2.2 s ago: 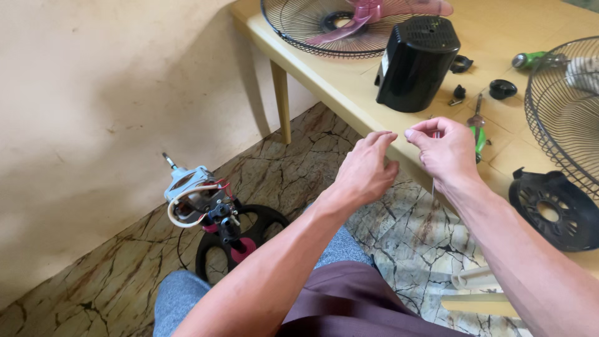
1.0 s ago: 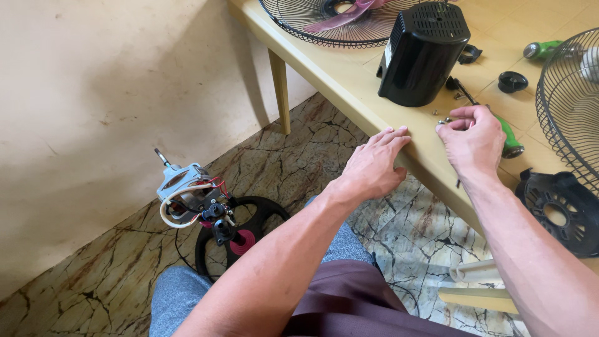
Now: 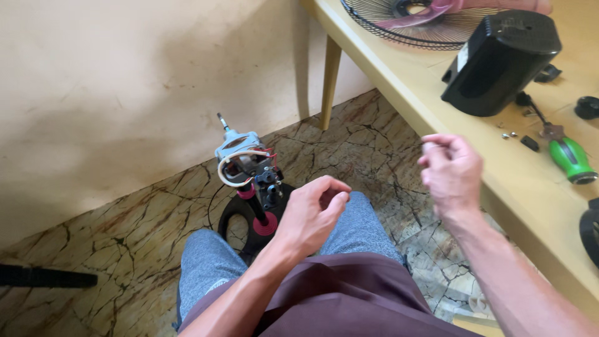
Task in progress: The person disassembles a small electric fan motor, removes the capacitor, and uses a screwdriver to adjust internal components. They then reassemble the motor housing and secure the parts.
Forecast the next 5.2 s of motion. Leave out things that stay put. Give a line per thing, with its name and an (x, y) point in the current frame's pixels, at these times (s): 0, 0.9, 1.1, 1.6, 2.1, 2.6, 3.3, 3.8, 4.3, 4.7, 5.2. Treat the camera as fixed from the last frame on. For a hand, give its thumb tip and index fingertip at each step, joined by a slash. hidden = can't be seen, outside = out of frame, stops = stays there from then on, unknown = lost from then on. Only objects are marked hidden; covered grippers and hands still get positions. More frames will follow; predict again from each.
small red-handled screwdriver: hidden (309, 244) (310, 243) (298, 219) (284, 193) (293, 188) (293, 189) (286, 186) (293, 182) (298, 193) (298, 198)
left hand: (345, 196)/(345, 193) (251, 204)/(250, 201) (245, 204)/(246, 200) (238, 204)/(245, 202) (246, 205)/(247, 198) (246, 204)/(248, 197) (247, 204)/(249, 197) (257, 202)/(253, 194) (261, 201)/(261, 194) (269, 202)/(265, 192) (267, 205)/(259, 194)
right hand: (429, 148)/(425, 142) (263, 210)/(267, 211) (270, 213)/(269, 213) (270, 201)/(273, 199) (258, 197)/(263, 188) (268, 191)/(276, 174) (265, 197)/(270, 179) (264, 190)/(259, 178) (276, 183)/(271, 173) (279, 195)/(282, 181) (279, 200)/(280, 189)

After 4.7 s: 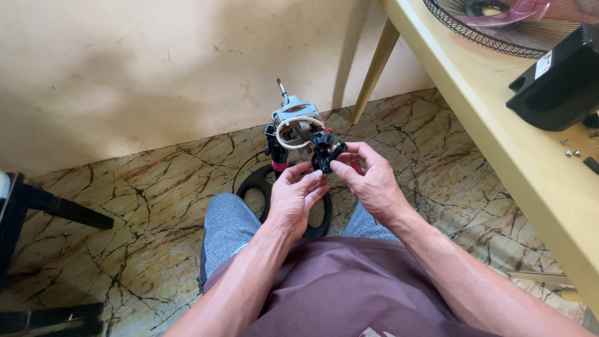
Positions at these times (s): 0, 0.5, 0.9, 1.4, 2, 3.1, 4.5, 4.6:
small red-handled screwdriver: (356, 167) (351, 173) (357, 207) (362, 203) (352, 202) (360, 205) (346, 184) (340, 186)
left hand: (318, 173)/(310, 164) (315, 175)/(304, 165) (319, 173)/(308, 163) (333, 174)/(319, 159) (325, 175)/(313, 162) (314, 171)/(316, 160) (282, 152)/(305, 163) (282, 150)/(303, 163)
right hand: (337, 165)/(339, 152) (332, 171)/(332, 161) (330, 169)/(334, 158) (342, 155)/(335, 161) (331, 164)/(325, 174) (340, 175)/(334, 167) (347, 177)/(341, 191) (345, 179)/(339, 188)

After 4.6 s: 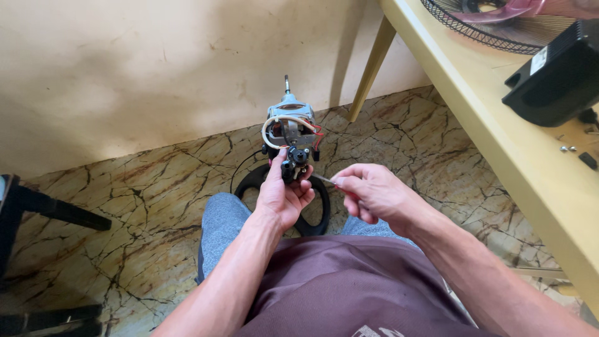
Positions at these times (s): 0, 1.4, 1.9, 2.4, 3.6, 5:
small red-handled screwdriver: (337, 185) (325, 176) (322, 167) (314, 172) (314, 149) hidden
left hand: (280, 149)/(300, 162) (288, 156)/(301, 163) stops
right hand: (343, 178)/(336, 187) (327, 171)/(328, 192) (325, 160)/(322, 177) (325, 170)/(332, 176) (313, 150)/(320, 142) (300, 149)/(317, 147)

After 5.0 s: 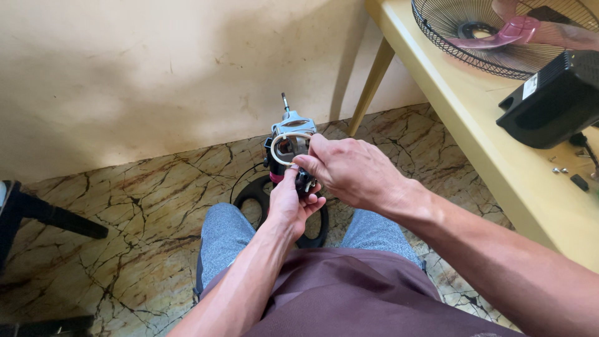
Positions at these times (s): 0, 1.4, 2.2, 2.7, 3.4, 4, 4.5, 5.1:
small red-handled screwdriver: hidden (322, 164) (315, 175) (318, 162) (315, 166) (321, 165) (323, 158) (319, 153)
right hand: (305, 164)/(321, 161) (324, 169)/(315, 146) (316, 182)/(315, 167) (325, 165)/(322, 151) (314, 170)/(313, 156) (324, 171)/(322, 158) (324, 160)/(321, 146) (324, 153)/(321, 138)

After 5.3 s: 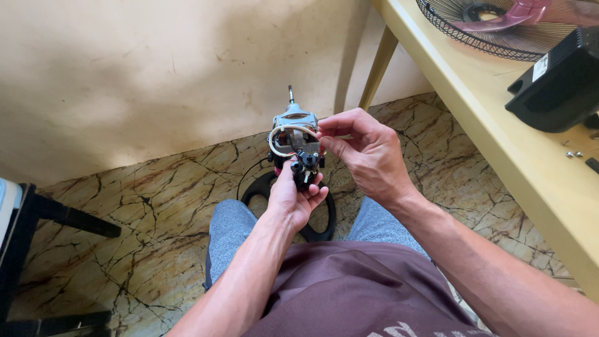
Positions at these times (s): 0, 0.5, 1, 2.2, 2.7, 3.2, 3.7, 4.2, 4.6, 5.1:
small red-handled screwdriver: (319, 141) (322, 146) (323, 146) (342, 156) (331, 160) (324, 160) hidden hidden hidden (363, 230)
left hand: (291, 156)/(310, 167) (291, 156)/(309, 167) (292, 155)/(311, 166) (291, 156)/(311, 169) (293, 155)/(313, 165) (292, 155)/(309, 164) (295, 153)/(309, 167) (294, 155)/(302, 169) (281, 167)/(309, 171) (277, 169)/(303, 173)
right hand: (324, 140)/(322, 126) (330, 141)/(326, 127) (333, 140)/(328, 125) (360, 139)/(357, 129) (347, 146)/(344, 134) (339, 149)/(334, 138) (305, 204)/(301, 195) (304, 207)/(303, 200) (324, 188)/(324, 192) (334, 185)/(333, 190)

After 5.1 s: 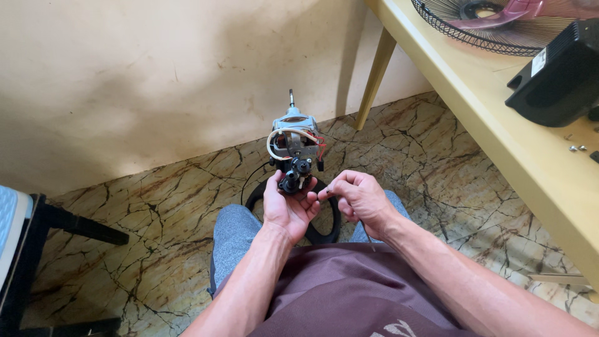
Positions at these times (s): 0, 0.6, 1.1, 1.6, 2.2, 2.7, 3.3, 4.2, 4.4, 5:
small red-handled screwdriver: (363, 227) (376, 226) hidden hidden hidden hidden hidden (334, 196) (326, 195) (324, 196)
small silver screw: (319, 197) (335, 181) hidden hidden (577, 147) (570, 146) stops
left hand: (277, 172)/(303, 174) (256, 183)/(278, 181) (329, 193)/(342, 197) (460, 156)/(460, 159) (512, 170)/(519, 145) (495, 174)/(502, 145) (423, 142)/(417, 148) (296, 193)/(271, 162) (306, 191)/(287, 163) (292, 175)/(287, 163)
right hand: (333, 185)/(332, 190) (342, 180)/(338, 178) (387, 166)/(385, 163) (520, 160)/(522, 157) (558, 153)/(565, 155) (562, 153)/(566, 158) (515, 139)/(515, 148) (315, 184)/(305, 180) (315, 179)/(303, 178) (308, 176)/(304, 172)

